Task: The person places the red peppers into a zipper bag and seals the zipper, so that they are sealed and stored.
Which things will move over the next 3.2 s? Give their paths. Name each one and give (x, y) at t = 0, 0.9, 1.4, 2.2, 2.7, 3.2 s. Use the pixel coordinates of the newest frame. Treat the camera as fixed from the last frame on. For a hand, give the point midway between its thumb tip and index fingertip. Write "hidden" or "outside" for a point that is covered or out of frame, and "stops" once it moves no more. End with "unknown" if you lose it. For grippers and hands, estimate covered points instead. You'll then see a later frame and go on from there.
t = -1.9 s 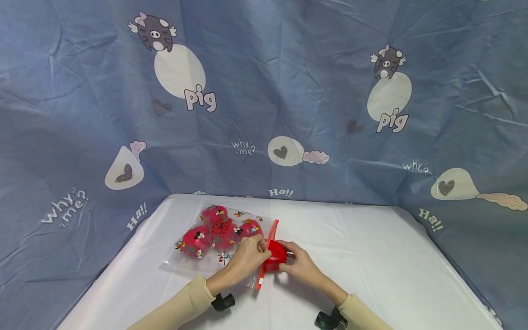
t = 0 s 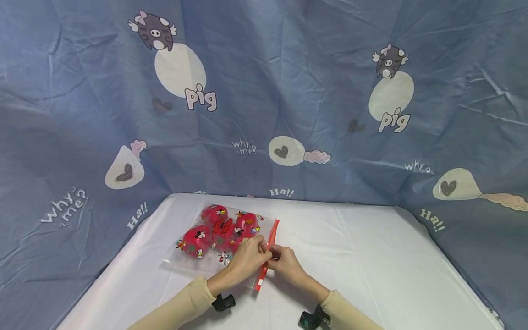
red bell pepper: (254, 253) (247, 251) stops
left hand: (261, 253) (262, 253) (249, 261) (252, 285) (250, 284) unknown
right hand: (257, 260) (268, 253) (266, 265) (256, 285) (254, 280) unknown

